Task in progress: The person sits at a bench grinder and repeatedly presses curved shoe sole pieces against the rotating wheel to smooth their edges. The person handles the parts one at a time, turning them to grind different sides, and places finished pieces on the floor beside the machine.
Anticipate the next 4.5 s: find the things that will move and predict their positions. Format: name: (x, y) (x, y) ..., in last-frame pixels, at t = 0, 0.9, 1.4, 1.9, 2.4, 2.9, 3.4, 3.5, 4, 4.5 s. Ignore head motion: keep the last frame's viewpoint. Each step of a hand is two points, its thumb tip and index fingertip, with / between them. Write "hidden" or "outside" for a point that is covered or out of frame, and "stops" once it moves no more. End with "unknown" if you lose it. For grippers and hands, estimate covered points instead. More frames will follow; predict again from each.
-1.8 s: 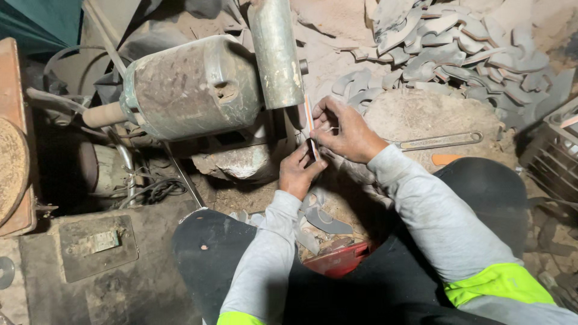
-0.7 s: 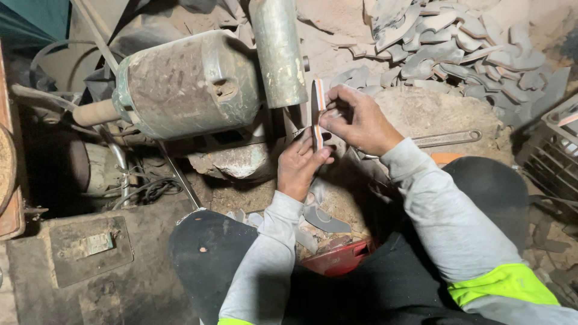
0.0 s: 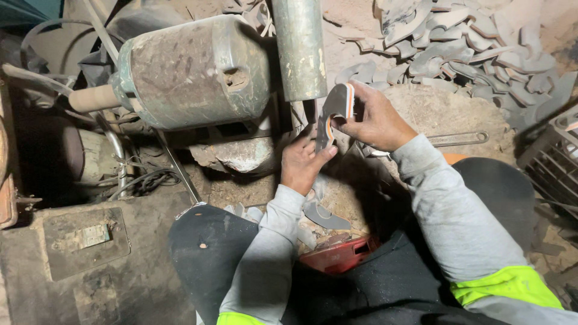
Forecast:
curved grey sole piece with orange-striped edge: (332, 108) (333, 108) (321, 122) (331, 120) (320, 129) (321, 127) (325, 134) (328, 124) (321, 133) (315, 138)
left hand: (333, 151)/(325, 127) (333, 152)/(326, 128) (328, 148)/(325, 125) (333, 162)/(319, 137) (328, 161)/(324, 138) (329, 157)/(325, 132) (331, 170)/(313, 145) (333, 164)/(317, 139) (332, 167)/(330, 148) (320, 168)/(297, 149)
right hand: (333, 125)/(335, 105) (332, 123)/(337, 103) (323, 118)/(330, 103) (333, 132)/(332, 111) (321, 127)/(328, 117) (324, 118)/(331, 108) (329, 142)/(332, 125) (333, 132)/(330, 117) (319, 131)/(326, 124) (336, 146)/(331, 126)

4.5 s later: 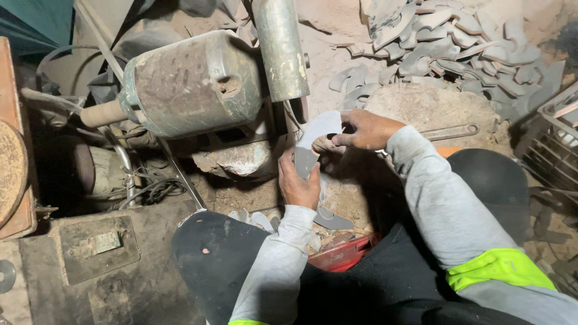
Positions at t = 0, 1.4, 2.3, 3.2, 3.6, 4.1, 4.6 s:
curved grey sole piece with orange-striped edge: (309, 137) (311, 183) (122, 290) hidden hidden hidden hidden
curved grey sole piece with orange-striped edge: hidden hidden (327, 193) (331, 122) (328, 116) (326, 116) (344, 140)
left hand: (317, 166)/(293, 148) (287, 155)/(295, 154) (131, 270)/(133, 254) (327, 153)/(336, 158) (324, 145)/(336, 153) (321, 145)/(333, 151) (353, 174)/(354, 179)
right hand: (329, 143)/(323, 126) (317, 197)/(320, 195) (326, 188)/(322, 175) (316, 98)/(316, 96) (313, 89)/(320, 86) (310, 87)/(318, 84) (327, 118)/(332, 118)

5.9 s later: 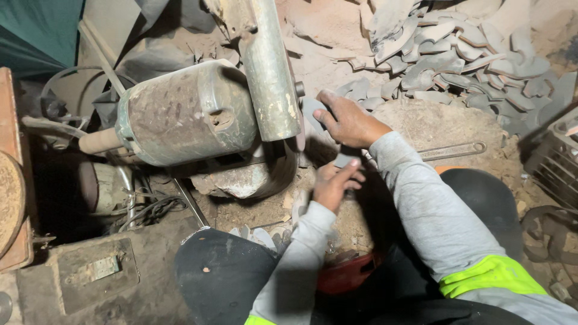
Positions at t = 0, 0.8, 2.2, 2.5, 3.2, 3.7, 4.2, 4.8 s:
curved grey sole piece with orange-striped edge: (323, 126) (324, 152) (322, 158) (326, 152) (340, 149) (324, 146) (322, 134) (338, 154)
left hand: (353, 163)/(359, 165) (346, 171)/(349, 165) (323, 183)/(318, 169) (328, 185)/(323, 169) (339, 180)/(336, 169) (327, 172)/(335, 168) (320, 158)/(329, 154) (361, 177)/(367, 176)
right hand: (312, 111)/(316, 98) (320, 127)/(325, 124) (332, 152)/(329, 137) (331, 131)/(335, 134) (335, 139)/(329, 134) (316, 128)/(319, 126) (312, 114)/(318, 113) (328, 148)/(334, 142)

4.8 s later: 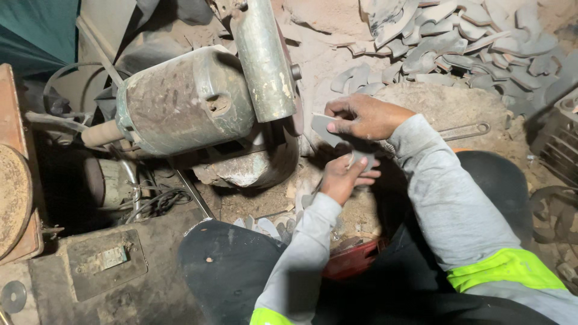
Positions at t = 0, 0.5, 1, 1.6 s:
curved grey sole piece with orange-striped edge: (340, 136) (325, 119) (325, 113) (320, 149)
left hand: (363, 159)/(369, 158) (375, 140)/(371, 160) (364, 137)/(372, 141) (319, 171)/(317, 175)
right hand: (328, 129)/(334, 123) (319, 114)/(324, 107) (316, 103)/(323, 98) (336, 129)/(340, 101)

